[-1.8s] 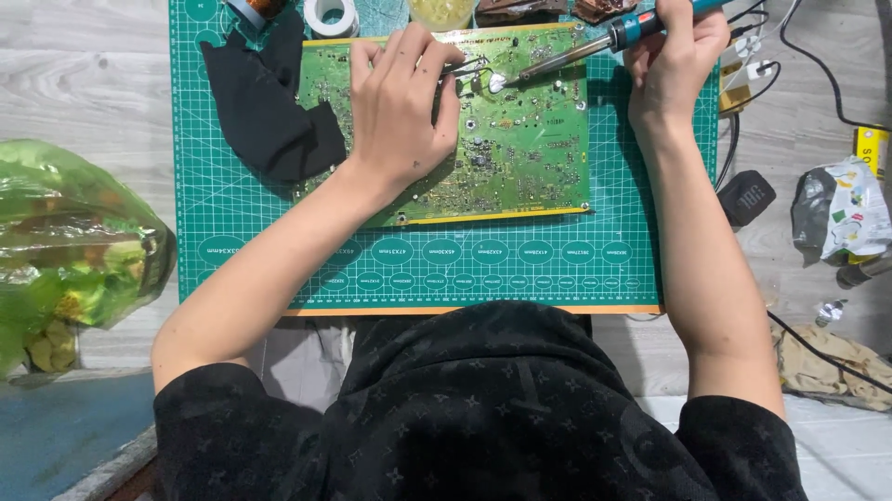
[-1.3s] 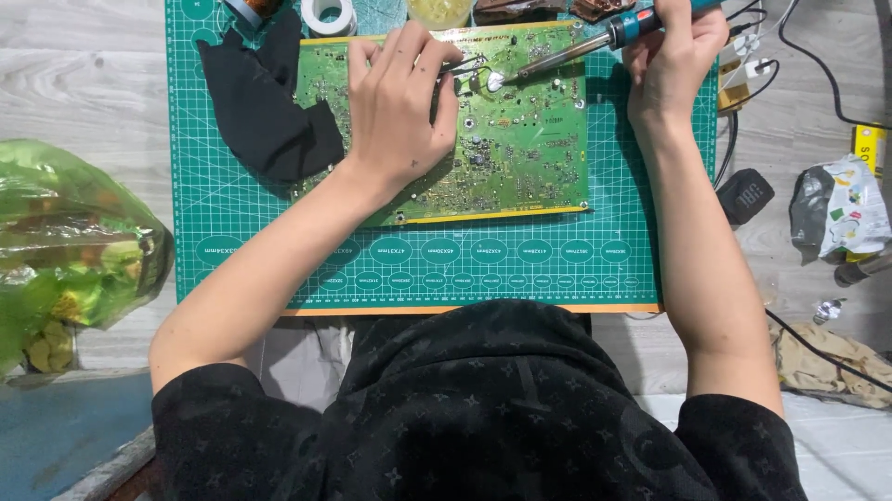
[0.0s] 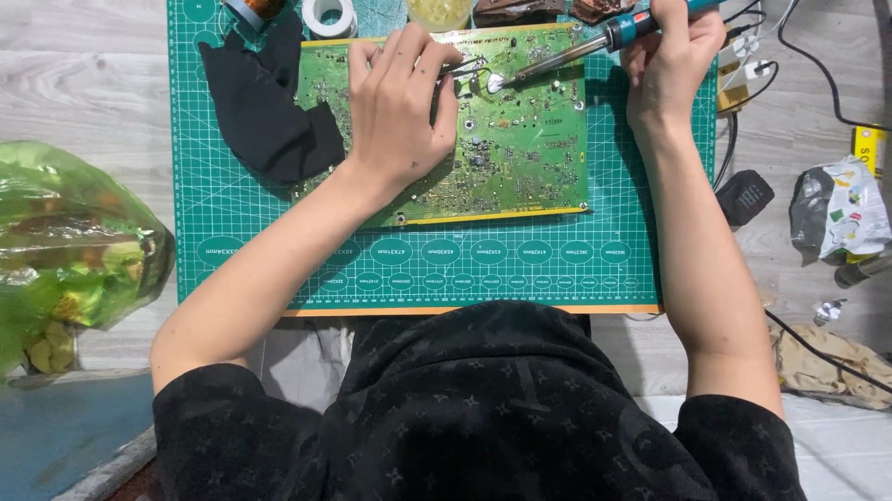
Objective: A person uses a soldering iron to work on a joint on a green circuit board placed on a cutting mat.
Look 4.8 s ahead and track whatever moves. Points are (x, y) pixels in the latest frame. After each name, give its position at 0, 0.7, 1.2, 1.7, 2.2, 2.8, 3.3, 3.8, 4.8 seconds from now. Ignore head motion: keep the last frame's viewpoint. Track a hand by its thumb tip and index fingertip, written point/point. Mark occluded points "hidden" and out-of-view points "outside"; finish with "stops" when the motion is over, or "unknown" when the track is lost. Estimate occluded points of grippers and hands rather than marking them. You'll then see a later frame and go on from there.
left hand: (448, 74)/(454, 58) (448, 77)/(454, 58) (449, 76)/(455, 57) (449, 83)/(455, 69) (450, 83)/(456, 69) (455, 90)/(461, 72) (453, 83)/(462, 64) (455, 82)/(465, 64) (455, 88)/(470, 69)

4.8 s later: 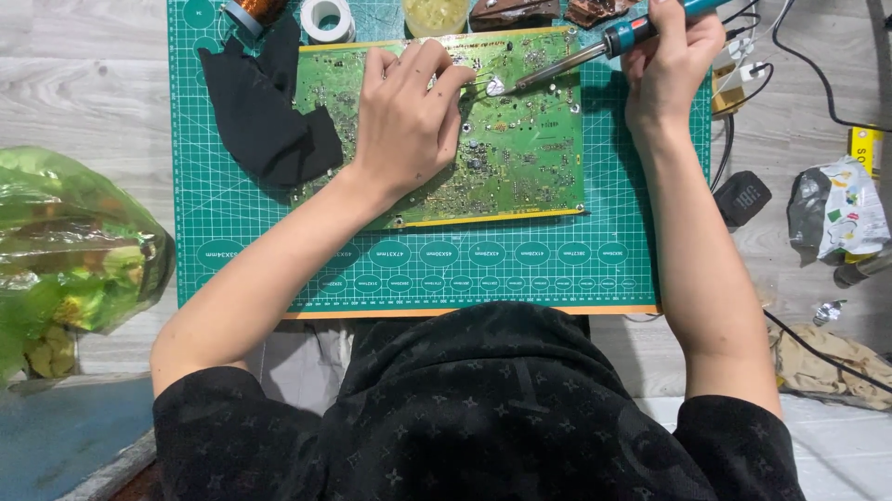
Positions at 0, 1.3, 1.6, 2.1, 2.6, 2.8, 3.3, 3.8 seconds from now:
right hand: (667, 0)/(665, 16) outside/(681, 11) outside/(684, 10) (665, 2)/(664, 17) (670, 1)/(668, 15) (676, 2)/(679, 13) (678, 3)/(691, 8) (686, 0)/(688, 14)

